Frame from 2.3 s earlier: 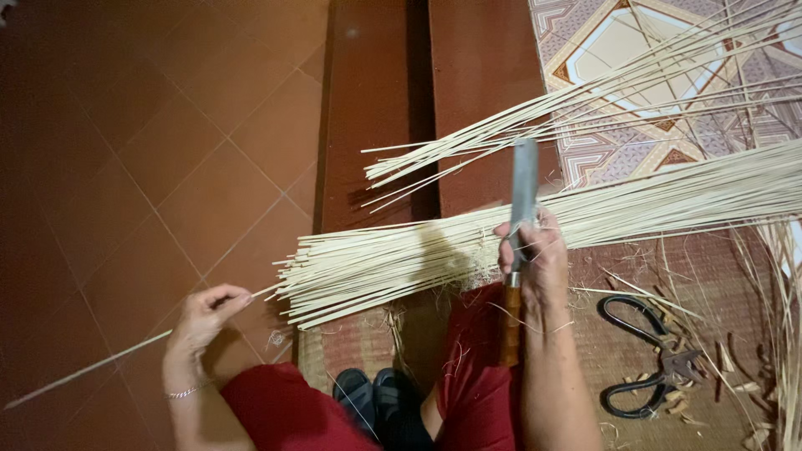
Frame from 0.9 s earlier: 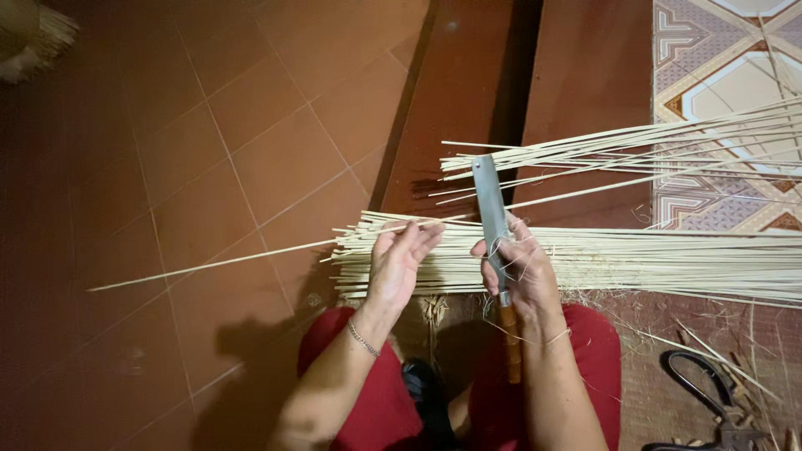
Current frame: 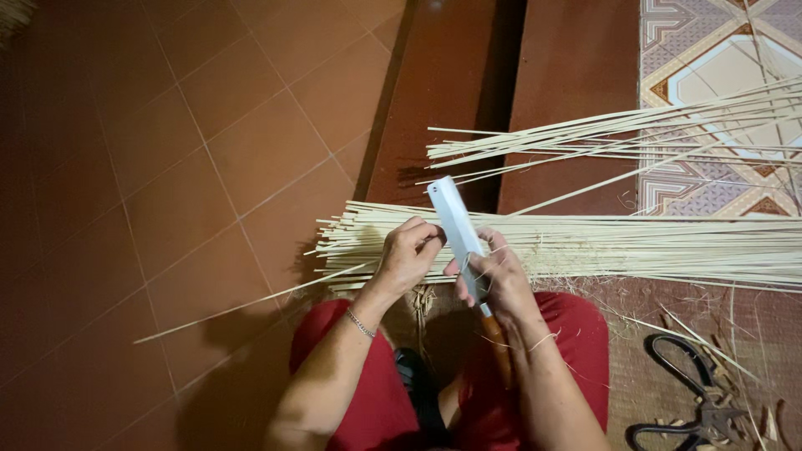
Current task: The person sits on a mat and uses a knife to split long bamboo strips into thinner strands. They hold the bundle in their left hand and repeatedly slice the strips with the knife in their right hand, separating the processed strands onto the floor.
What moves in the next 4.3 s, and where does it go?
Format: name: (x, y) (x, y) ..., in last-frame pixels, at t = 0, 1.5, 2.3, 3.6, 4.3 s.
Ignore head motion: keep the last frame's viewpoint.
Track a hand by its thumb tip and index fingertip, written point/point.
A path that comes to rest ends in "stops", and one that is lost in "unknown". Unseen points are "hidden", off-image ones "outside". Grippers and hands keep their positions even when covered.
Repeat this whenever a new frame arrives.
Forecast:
knife with wooden handle: (471, 276) (538, 262) (486, 276) (484, 274) (528, 262)
long thin bamboo strip: (439, 241) (458, 237) (435, 250) (423, 254) (409, 253)
left hand: (440, 239)/(442, 238) (390, 249)/(390, 247) (437, 253)/(436, 254) (426, 254)/(426, 256) (390, 257)/(392, 258)
right hand: (471, 253)/(468, 233) (544, 239)/(543, 220) (486, 252)/(485, 240) (485, 253)/(485, 244) (534, 241)/(538, 234)

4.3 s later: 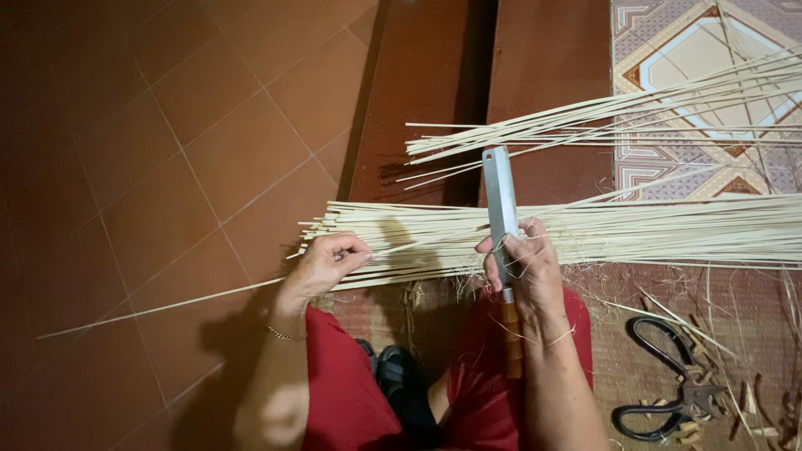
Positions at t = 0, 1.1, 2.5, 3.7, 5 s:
knife with wooden handle: (504, 254) (483, 261) (589, 252) (439, 281) (481, 264)
long thin bamboo strip: (386, 252) (380, 259) (313, 258) (403, 255) (376, 261)
left hand: (369, 257)/(370, 258) (395, 256)/(395, 257) (324, 254)/(328, 253) (407, 252)/(410, 253) (403, 256)/(406, 252)
right hand: (508, 233)/(512, 227) (485, 238)/(489, 228) (603, 232)/(606, 211) (440, 259)/(438, 248) (482, 242)/(486, 233)

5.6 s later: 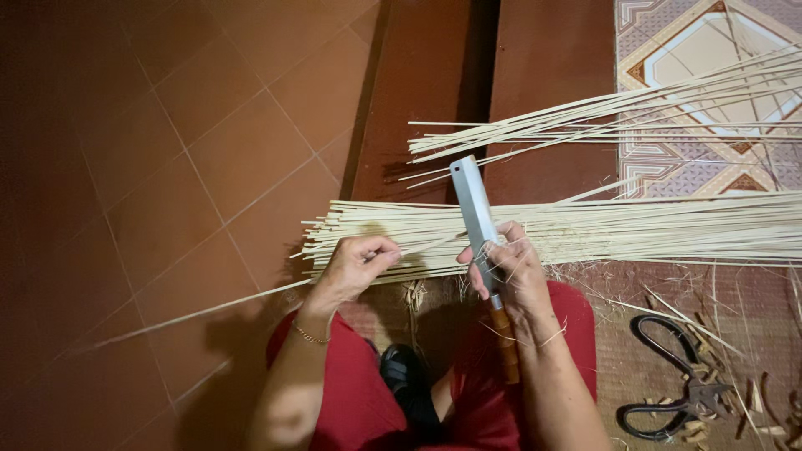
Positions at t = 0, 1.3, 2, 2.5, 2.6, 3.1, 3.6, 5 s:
knife with wooden handle: (486, 263) (604, 250) (556, 258) (557, 257) (563, 259) (589, 256) (588, 250) (562, 256)
long thin bamboo strip: (376, 259) (308, 257) (121, 71) (135, 47) (258, 68) (537, 127) hidden hidden
left hand: (398, 256)/(401, 256) (325, 250)/(330, 247) (120, 71)/(127, 70) (77, 86)/(78, 67) (184, 99)/(206, 83) (492, 133)/(502, 134) (513, 176)/(514, 173) (459, 199)/(461, 204)
right hand: (487, 240)/(489, 232) (616, 225)/(611, 214) (572, 230)/(567, 216) (573, 231)/(568, 217) (579, 232)/(576, 217) (629, 234)/(622, 221) (618, 229)/(607, 219) (582, 228)/(575, 209)

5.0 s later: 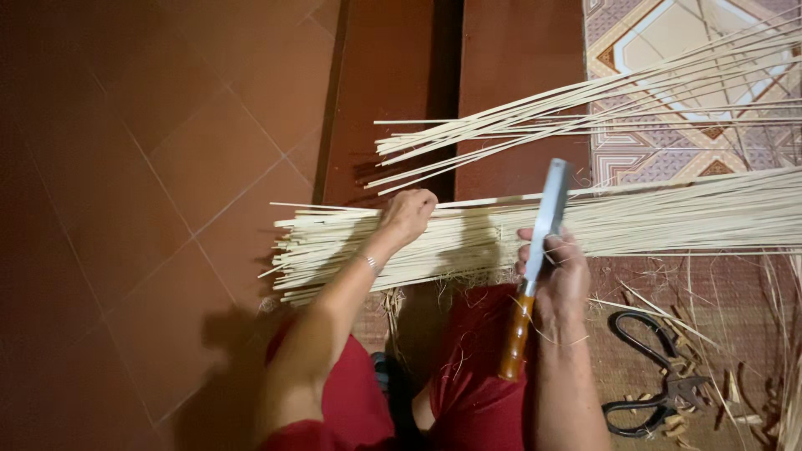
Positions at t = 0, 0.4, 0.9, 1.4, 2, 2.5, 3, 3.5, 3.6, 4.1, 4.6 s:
knife with wooden handle: (534, 266) (468, 283) (419, 294) (414, 296) (436, 287) (465, 278) (482, 276) (448, 289) (435, 295) (445, 290) (476, 280)
long thin bamboo strip: (551, 195) (476, 228) (426, 243) (432, 246) (435, 250) (435, 247) (433, 245) (434, 249) (439, 252) (433, 255) (424, 252)
left hand: (429, 206)/(432, 211) (342, 241)/(339, 243) (383, 252)/(382, 247) (381, 257)/(381, 255) (375, 265)/(377, 263) (348, 264)/(351, 263) (324, 260)/(322, 266) (388, 264)/(390, 263) (392, 266)/(395, 264) (386, 270)/(388, 267) (362, 269)/(364, 264)
right hand: (553, 237)/(545, 216) (471, 250)/(465, 230) (414, 266)/(414, 246) (408, 274)/(410, 259) (435, 265)/(436, 255) (465, 258)/(467, 246) (483, 253)/(485, 239) (447, 266)/(450, 251) (433, 273)/(437, 259) (443, 271)/(441, 261) (478, 257)/(477, 243)

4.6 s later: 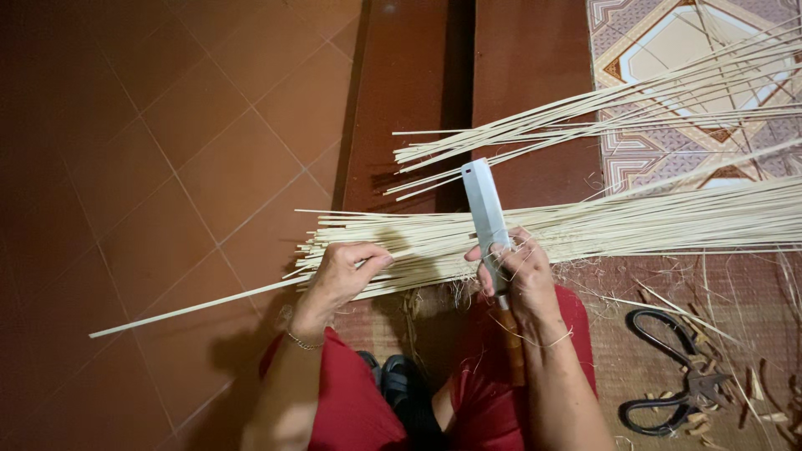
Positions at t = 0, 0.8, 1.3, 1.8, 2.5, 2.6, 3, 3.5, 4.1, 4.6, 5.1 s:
knife with wooden handle: (495, 266) (524, 258) (461, 282) (474, 276) (505, 265) (506, 265) (512, 264) (464, 282) (485, 273) (511, 265) (498, 270)
long thin bamboo strip: (445, 242) (439, 243) (449, 240) (449, 244) (442, 245) (442, 244) (432, 244) (440, 248) (432, 251) (428, 245) (389, 247)
left hand: (387, 258)/(388, 254) (351, 261)/(351, 258) (415, 254)/(419, 253) (413, 257)/(416, 256) (378, 257)/(381, 258) (375, 257)/(376, 259) (362, 257)/(362, 263) (426, 254)/(428, 256) (414, 261)/(416, 260) (372, 262)/(370, 263) (380, 254)/(380, 252)
right hand: (497, 243)/(495, 232) (523, 236)/(526, 228) (460, 265)/(458, 242) (471, 253)/(468, 244) (504, 243)/(502, 229) (506, 244)/(506, 228) (512, 241)/(519, 230) (459, 261)/(457, 250) (486, 250)/(480, 236) (513, 243)/(512, 234) (495, 246)/(493, 213)

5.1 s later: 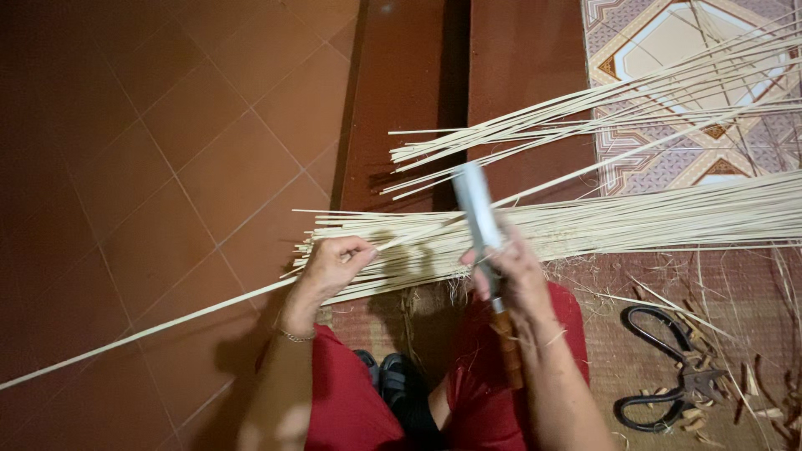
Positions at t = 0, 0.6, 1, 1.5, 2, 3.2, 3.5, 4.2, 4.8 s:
knife with wooden handle: (489, 268) (486, 267) (512, 260) (483, 268) (457, 279) (502, 262) (461, 278) (513, 259) (469, 276)
long thin bamboo strip: (382, 247) (409, 248) (411, 249) (411, 255) (397, 259) (370, 262) (384, 264) (360, 266) (362, 275)
left hand: (374, 253)/(373, 252) (377, 260)/(377, 258) (355, 263)/(355, 263) (391, 266)/(391, 266) (413, 258)/(416, 257) (373, 264)/(378, 258) (389, 264)/(394, 259) (361, 267)/(367, 262) (398, 260)/(400, 262)
right hand: (485, 244)/(484, 211) (484, 244)/(481, 235) (515, 237)/(512, 222) (484, 243)/(479, 233) (455, 258)/(447, 247) (500, 240)/(494, 218) (459, 259)/(450, 240) (514, 239)/(507, 219) (465, 254)/(458, 233)

